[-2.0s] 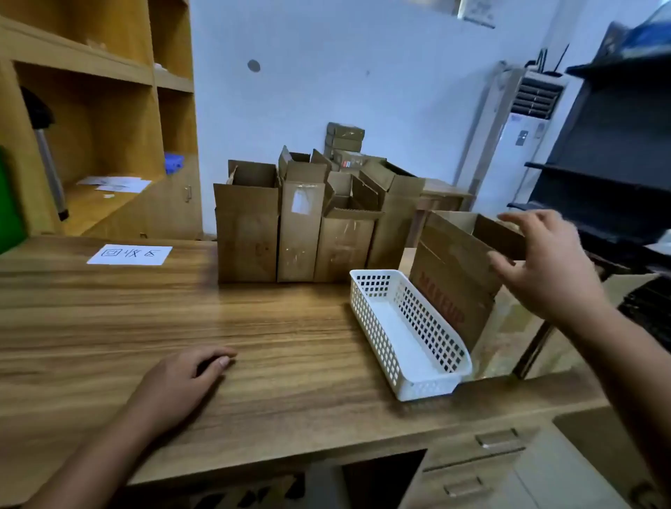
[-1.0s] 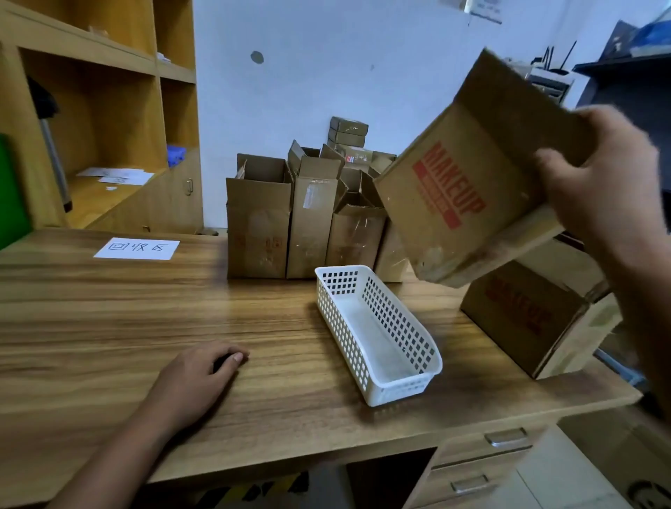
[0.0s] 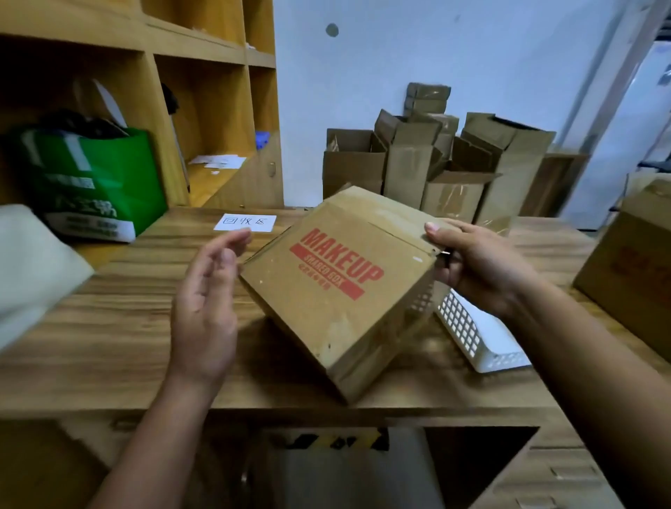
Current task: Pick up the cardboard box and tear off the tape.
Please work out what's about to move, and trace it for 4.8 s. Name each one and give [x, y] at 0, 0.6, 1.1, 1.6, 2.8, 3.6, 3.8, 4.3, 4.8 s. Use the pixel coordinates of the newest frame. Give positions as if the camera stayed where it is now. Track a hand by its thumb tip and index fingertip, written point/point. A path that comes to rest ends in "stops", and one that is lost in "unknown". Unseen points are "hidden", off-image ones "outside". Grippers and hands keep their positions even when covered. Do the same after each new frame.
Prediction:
cardboard box with red MAKEUP print: [346, 278] [353, 291] [372, 283] [384, 281] stops
white plastic basket: [477, 331] [480, 309] [505, 290] [527, 297] stops
left hand: [227, 253]/[249, 235] [359, 288]/[370, 284] [393, 282]/[406, 270] [416, 275]/[424, 269] [404, 269]/[420, 263] stops
right hand: [423, 230]/[409, 228] [446, 268]/[449, 248] [509, 301]/[494, 285] [457, 317]/[447, 305] [436, 326]/[431, 307] [435, 334]/[427, 312] [439, 319]/[440, 299] [434, 326]/[430, 305] [438, 316]/[437, 296]

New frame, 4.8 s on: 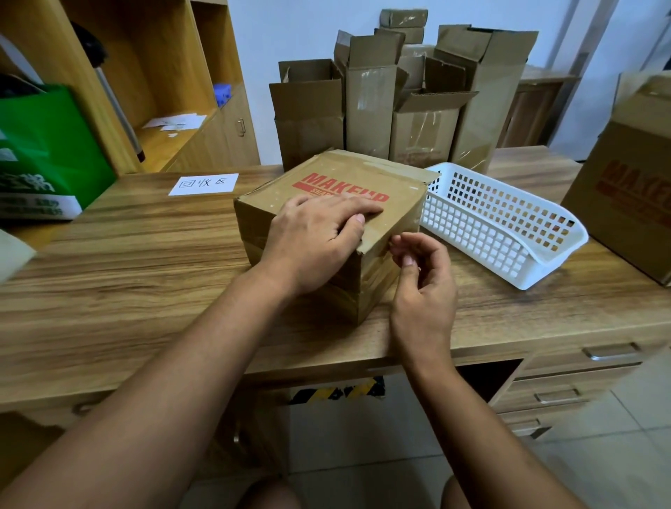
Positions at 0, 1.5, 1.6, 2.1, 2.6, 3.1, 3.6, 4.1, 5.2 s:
right hand: [407, 258]/[403, 235] [410, 261]/[406, 239] [408, 260]/[405, 238] [411, 263]/[402, 242] [405, 266]/[393, 251] [401, 264]/[395, 246] [410, 264]/[398, 245] [402, 262]/[399, 242] [393, 246]/[401, 231]

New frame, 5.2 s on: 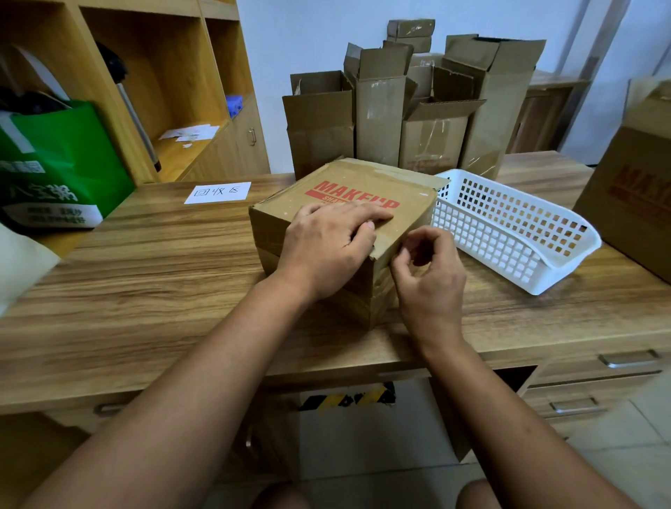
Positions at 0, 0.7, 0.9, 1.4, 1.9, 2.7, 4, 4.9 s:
right hand: [404, 251]/[411, 237] [409, 260]/[413, 241] [410, 267]/[409, 247] [421, 264]/[415, 244] [420, 267]/[411, 245] stops

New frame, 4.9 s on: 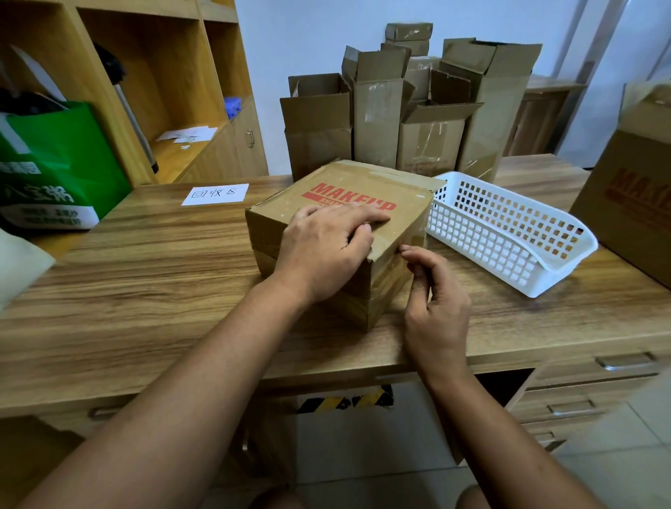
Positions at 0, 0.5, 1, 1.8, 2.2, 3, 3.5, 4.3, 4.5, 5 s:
left hand: [368, 220]/[387, 209] [368, 221]/[387, 210] [367, 221]/[388, 212] [349, 224]/[378, 215] stops
right hand: [419, 272]/[406, 250] [418, 274]/[406, 248] [415, 278]/[398, 258] [399, 283]/[390, 266] [396, 284]/[384, 271] [405, 281]/[393, 264] [399, 287]/[385, 270] [401, 283]/[390, 267] [398, 281]/[387, 264] [395, 276]/[387, 263]

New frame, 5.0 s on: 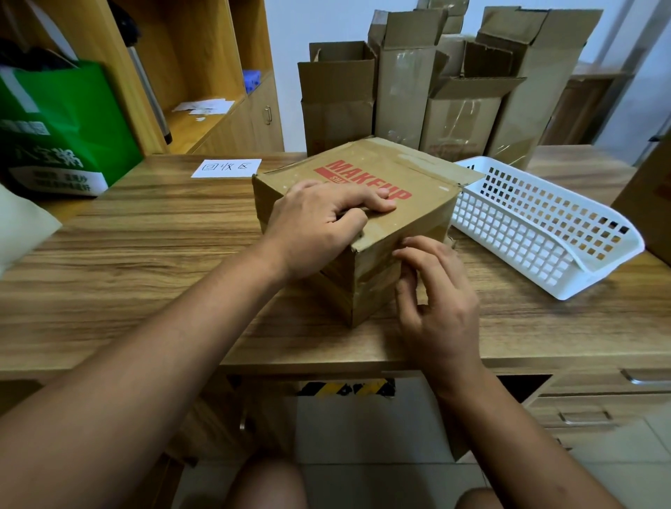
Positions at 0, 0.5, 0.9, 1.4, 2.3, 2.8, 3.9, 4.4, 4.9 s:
right hand: [411, 265]/[403, 250] [418, 263]/[410, 249] [413, 263]/[405, 250] [414, 262]/[408, 249] [415, 266]/[403, 256] [415, 265]/[406, 256] [409, 255]/[412, 236] [410, 243]/[414, 234] [417, 256]/[430, 239]

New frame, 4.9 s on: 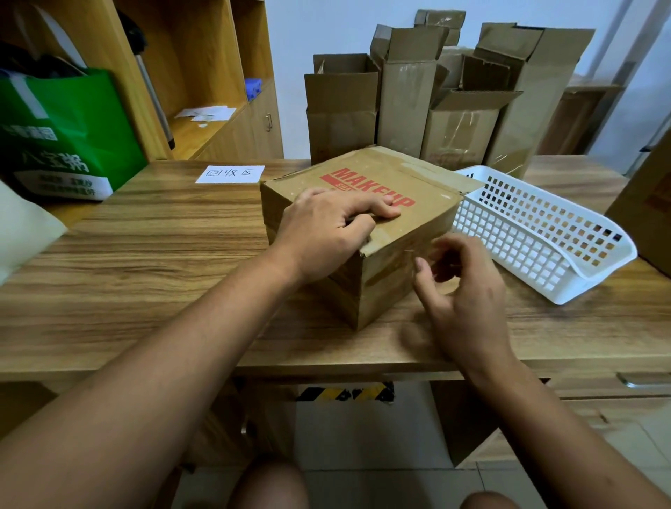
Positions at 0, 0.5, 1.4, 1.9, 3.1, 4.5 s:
left hand: [372, 210]/[404, 206] [369, 210]/[402, 206] [371, 207]/[401, 205] [374, 206]/[403, 204] [375, 206]/[403, 205] [386, 201]/[403, 199]
right hand: [420, 261]/[433, 245] [412, 258]/[411, 253] [413, 252]/[412, 249] [416, 257]/[424, 250] [409, 281]/[418, 290] [405, 314]/[404, 326]

